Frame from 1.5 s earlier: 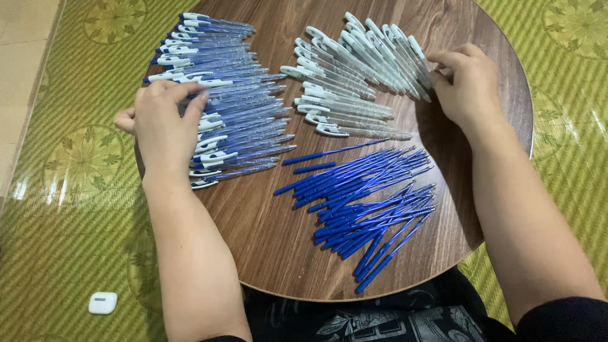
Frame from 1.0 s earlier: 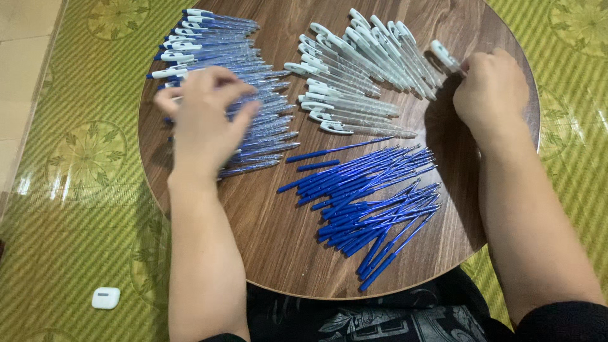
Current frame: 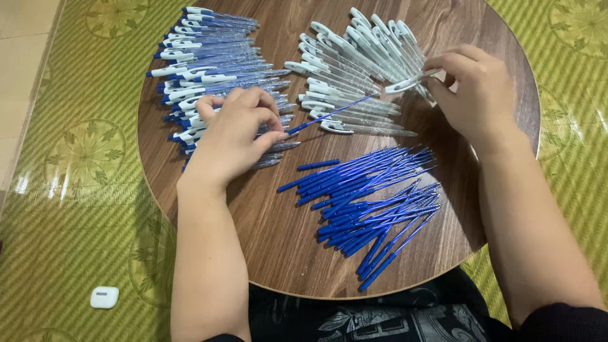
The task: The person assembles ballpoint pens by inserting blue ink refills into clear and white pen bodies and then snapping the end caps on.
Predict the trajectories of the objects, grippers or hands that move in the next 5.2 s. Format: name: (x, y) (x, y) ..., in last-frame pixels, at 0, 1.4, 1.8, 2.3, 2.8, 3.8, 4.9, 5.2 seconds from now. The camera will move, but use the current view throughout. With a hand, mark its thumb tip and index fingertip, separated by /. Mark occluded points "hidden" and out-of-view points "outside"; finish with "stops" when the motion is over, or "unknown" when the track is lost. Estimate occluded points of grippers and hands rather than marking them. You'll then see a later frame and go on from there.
clear pen body with white clip: (420, 79) (380, 102) (376, 118) (230, 78) (233, 72) (266, 63) hidden hidden
clear pen body with white clip: hidden hidden hidden (413, 46) (421, 49) (428, 50) (447, 48) (440, 50)
left hand: (284, 135)/(278, 142) (339, 97)/(337, 100) (353, 122)/(349, 107) (205, 85)/(206, 81) (186, 93)/(207, 76) (272, 61)/(272, 68) (270, 90)/(269, 109) (291, 191)/(283, 180)
right hand: (429, 78)/(426, 70) (372, 103)/(372, 96) (360, 115)/(361, 108) (415, 72)/(414, 62) (437, 79)/(426, 75) (431, 79)/(441, 67) (462, 77)/(458, 60) (453, 68)/(451, 59)

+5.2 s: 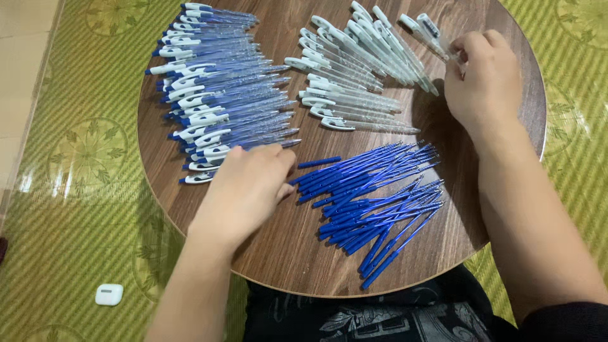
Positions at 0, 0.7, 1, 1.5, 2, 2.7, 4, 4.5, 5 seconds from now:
clear pen body with white clip: (443, 44) (410, 87) (405, 94) (360, 113) (361, 118) (240, 100) hidden hidden hidden
blue ink refill: (330, 168) (330, 146) (328, 143) (328, 123) hidden hidden hidden hidden hidden
clear pen body with white clip: (427, 42) (427, 42) (427, 42) (427, 42) (427, 42) (427, 42) (442, 56) (411, 82) (385, 99)
blue ink refill: hidden hidden hidden hidden hidden (349, 166) (361, 167) (337, 135) (337, 134)
left hand: (290, 190)/(282, 180) (282, 176)/(270, 180) (281, 175)/(268, 177) (326, 132)/(319, 130) (314, 123)/(315, 127) (235, 103)/(228, 96) (313, 178)/(305, 180) (293, 164)/(282, 167) (306, 154)/(294, 156)
right hand: (456, 62)/(454, 53) (411, 87)/(408, 78) (415, 87)/(408, 79) (361, 109)/(358, 102) (353, 123)/(357, 110) (388, 76)/(394, 53) (445, 66)/(448, 62) (412, 85)/(415, 77) (384, 100)/(388, 93)

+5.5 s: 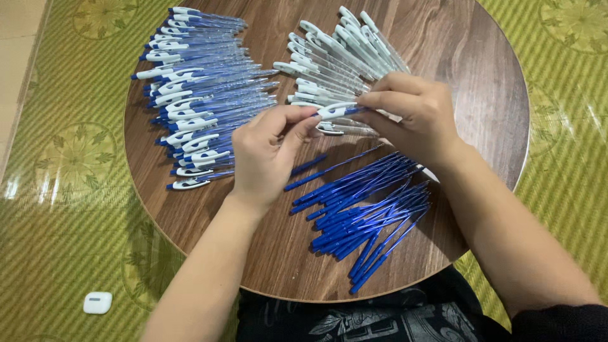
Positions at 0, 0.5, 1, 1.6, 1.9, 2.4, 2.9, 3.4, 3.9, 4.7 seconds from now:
clear pen body with white clip: (359, 109) (326, 126) (233, 156) (239, 152) hidden hidden hidden hidden hidden hidden
clear pen body with white clip: (359, 129) (357, 130) (355, 131) (363, 133) (385, 100) (404, 99) (401, 99) (383, 110) (321, 160) (227, 167)
blue ink refill: (333, 167) (333, 167) (333, 167) (333, 167) (333, 168) (323, 152) (320, 150) (318, 151) hidden hidden
left hand: (320, 116)/(316, 113) (310, 134)/(303, 126) (214, 163)/(212, 159) (253, 186)/(252, 180) (290, 191)/(282, 182) (276, 181)/(267, 179) (274, 181)/(265, 180) (275, 180)/(266, 178) (279, 178)/(270, 183) (205, 173)/(202, 167)
right hand: (356, 108)/(357, 103) (345, 122)/(347, 106) (354, 139)/(355, 125) (366, 141)/(365, 130) (383, 106)/(376, 95) (412, 98)/(400, 92) (408, 100)/(398, 94) (389, 107)/(379, 103) (325, 161)/(315, 152) (360, 112)/(357, 98)

